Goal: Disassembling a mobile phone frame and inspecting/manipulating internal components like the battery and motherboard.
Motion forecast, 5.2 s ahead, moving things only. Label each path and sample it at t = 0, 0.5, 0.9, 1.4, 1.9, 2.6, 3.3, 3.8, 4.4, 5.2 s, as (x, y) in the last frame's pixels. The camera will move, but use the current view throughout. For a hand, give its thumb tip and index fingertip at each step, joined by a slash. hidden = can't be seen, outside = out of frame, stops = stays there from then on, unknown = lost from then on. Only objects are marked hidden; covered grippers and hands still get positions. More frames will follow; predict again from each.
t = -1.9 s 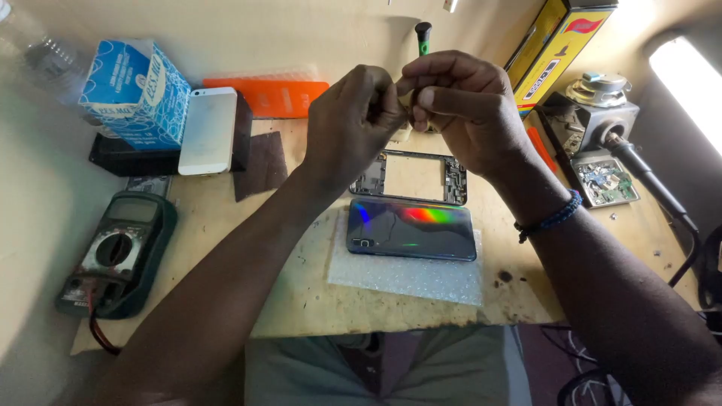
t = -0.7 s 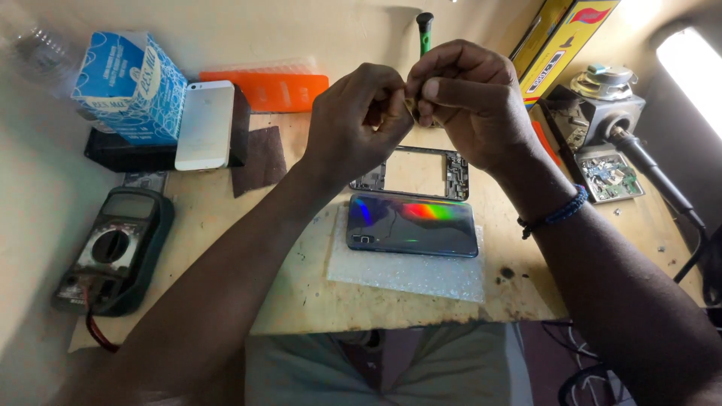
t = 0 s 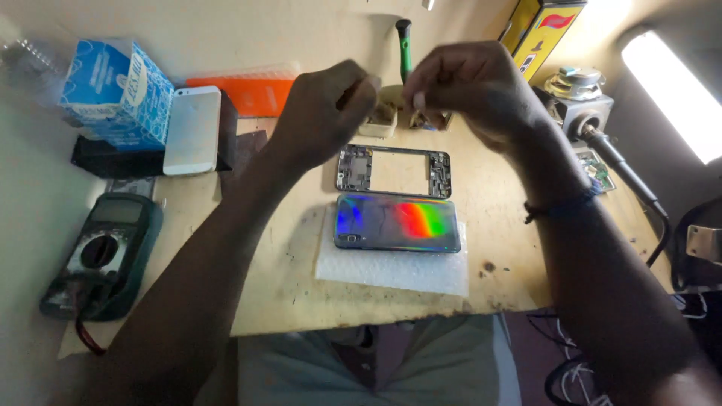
black phone mid-frame: (394, 171) (394, 171) (394, 173) (375, 163) (380, 169) (381, 169) (378, 166) (368, 154) (345, 76) (334, 76)
left hand: (372, 82)/(368, 104) (369, 133)/(365, 134) (379, 149)/(375, 142) (371, 142)/(372, 136) (378, 147)/(380, 145) (375, 145)/(382, 138) (373, 137)/(380, 135) (368, 116)/(363, 112) (370, 124)/(378, 108) (365, 133)/(380, 112)
right hand: (413, 103)/(413, 103) (455, 146)/(444, 141) (435, 145)/(431, 148) (435, 132)/(428, 129) (438, 108)/(434, 106) (454, 101)/(457, 112) (428, 142)/(418, 140) (411, 138)/(399, 142) (397, 123)/(387, 118) (384, 118)/(379, 117)

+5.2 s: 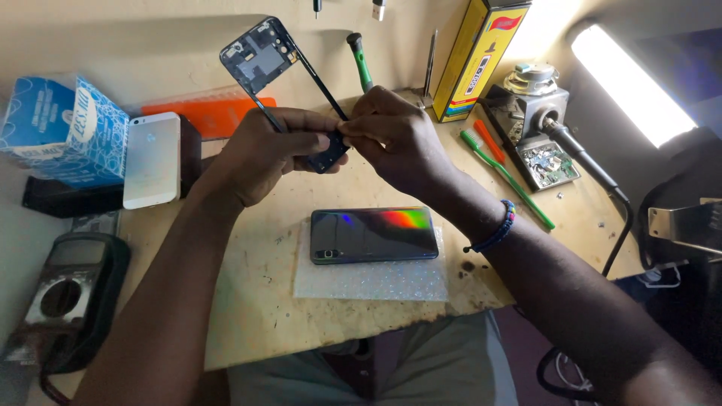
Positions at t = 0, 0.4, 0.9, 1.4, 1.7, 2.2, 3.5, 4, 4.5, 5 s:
black phone mid-frame: (287, 95) (296, 105) (312, 116) (313, 115) (311, 115) (306, 110) stops
left hand: (328, 147)/(342, 123) (336, 157)/(345, 135) (332, 172)/(345, 157) (325, 166)/(343, 152) (323, 167)/(340, 151) (329, 163)/(342, 145) (328, 164)/(341, 142) (335, 166)/(344, 147) (329, 160)/(341, 139) (330, 160)/(342, 141)
right hand: (346, 130)/(340, 129) (350, 141)/(346, 136) (350, 160)/(358, 157) (371, 168)/(362, 164) (380, 156)/(364, 160) (362, 157)/(361, 152) (374, 160)/(372, 161) (355, 152)/(353, 144) (359, 153)/(372, 151) (364, 143)/(358, 138)

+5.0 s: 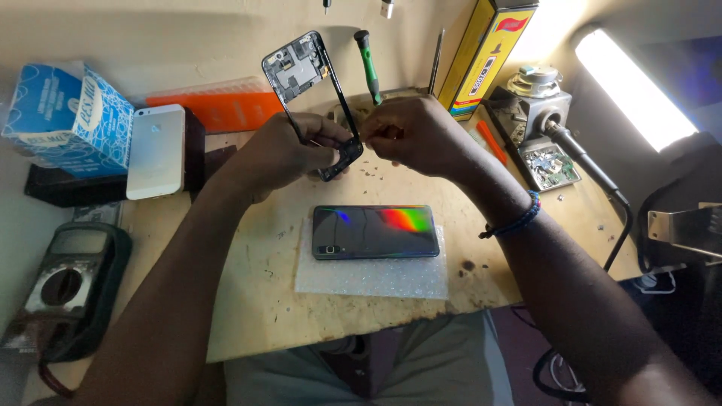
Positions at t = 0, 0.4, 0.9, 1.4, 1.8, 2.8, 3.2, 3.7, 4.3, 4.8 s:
black phone mid-frame: (312, 105) (313, 109) (315, 111) (312, 101) (298, 93) (313, 110) (312, 110) (310, 110) (312, 110) (316, 114)
green and black screwdriver: (370, 71) (370, 71) (370, 71) (370, 71) (369, 65) (387, 85) (373, 110) (375, 112) stops
left hand: (335, 156)/(346, 138) (341, 163)/(349, 144) (338, 166)/(351, 148) (337, 153)/(353, 128) (332, 143)/(353, 121) (332, 157)/(355, 139) stops
right hand: (369, 140)/(363, 135) (356, 143)/(357, 138) (349, 143)/(362, 144) (392, 104)/(394, 106) (384, 75)/(376, 66) (377, 98)/(381, 83) (362, 126)/(364, 112) (369, 125)/(366, 111) (371, 135)/(367, 119) (374, 134)/(372, 120)

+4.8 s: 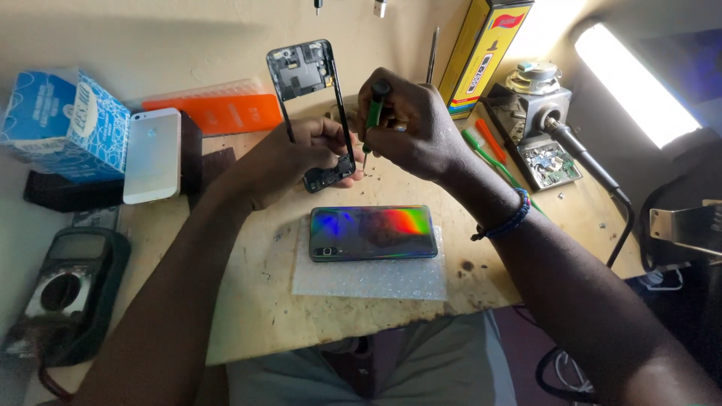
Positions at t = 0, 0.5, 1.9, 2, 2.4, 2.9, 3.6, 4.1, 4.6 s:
black phone mid-frame: (311, 115) (314, 117) (312, 115) (312, 114) (310, 114) (318, 117) (279, 87) (283, 90) (286, 86)
green and black screwdriver: (373, 116) (373, 119) (377, 117) (378, 115) (372, 121) (385, 108) (407, 52) (374, 100) (372, 93)
left hand: (334, 162)/(354, 144) (336, 164)/(356, 146) (342, 158)/(362, 145) (339, 157)/(359, 144) (334, 158)/(355, 146) (341, 163)/(363, 150) (321, 130)/(338, 116) (323, 126)/(339, 119) (276, 66)/(341, 115)
right hand: (369, 135)/(366, 121) (367, 137)/(364, 124) (373, 139)/(363, 121) (376, 139)/(367, 118) (369, 139)/(364, 126) (379, 130)/(376, 114) (398, 62)/(417, 57) (379, 86)/(387, 49) (363, 113)/(362, 124)

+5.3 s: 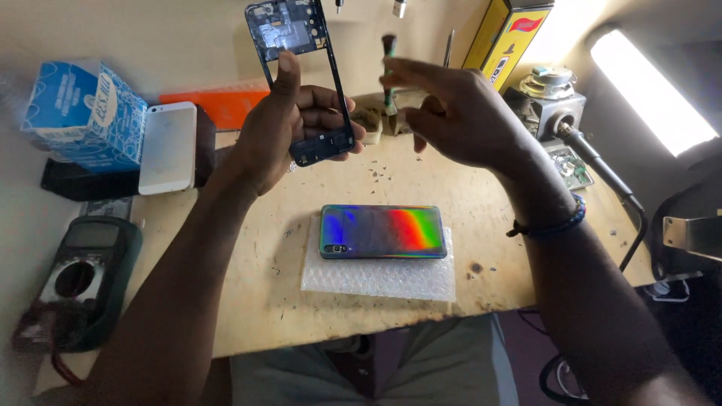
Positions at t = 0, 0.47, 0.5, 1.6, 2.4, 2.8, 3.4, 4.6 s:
black phone mid-frame: (301, 81) (302, 83) (303, 83) (338, 121) (292, 104) (271, 89) (267, 59) (362, 112)
iridescent phone back cover: (382, 231) (382, 231) (382, 231) (382, 231) (379, 232) (363, 187) (321, 168) (279, 208)
green and black screwdriver: (389, 79) (412, 79) (419, 67) stops
left hand: (285, 61)/(353, 109) (286, 61)/(355, 111) (286, 60)/(356, 111) (315, 79)/(320, 88) (256, 42)/(272, 63) (215, 30)/(232, 38) (193, 24)/(221, 30) (320, 109)/(292, 97)
right hand: (407, 106)/(387, 63) (415, 88)/(399, 81) (416, 90)/(399, 85) (371, 147)/(377, 147) (393, 272)/(387, 206) (375, 212)/(370, 189) (336, 166)/(322, 153) (451, 144)/(379, 119)

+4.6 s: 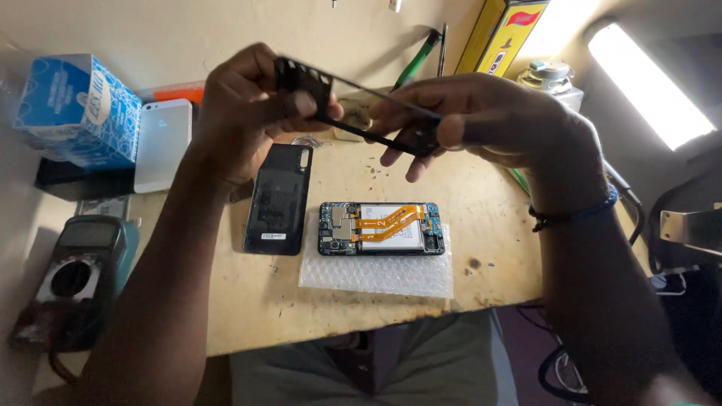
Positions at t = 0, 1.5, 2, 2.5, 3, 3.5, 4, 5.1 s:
black phone mid-frame: (359, 107) (356, 220) (352, 124) (339, 103) (331, 90) (335, 95) (337, 108) (332, 108)
phone body with exposed battery and orange flex cables: (381, 229) (367, 217) (359, 126) (345, 107) (336, 93) (338, 98) (339, 111) (330, 118)
left hand: (316, 105)/(288, 92) (326, 139)/(334, 131) (306, 136)/(311, 102) (345, 149)/(360, 104) (327, 125)/(334, 62) (337, 136)/(340, 66) (342, 141)/(318, 42) (317, 113)/(317, 87)
right hand: (448, 138)/(375, 114) (399, 248)/(376, 191) (381, 179)/(377, 114) (356, 162)/(367, 110) (355, 143)/(354, 79) (353, 150)/(352, 78) (363, 153)/(344, 117) (372, 117)/(361, 97)

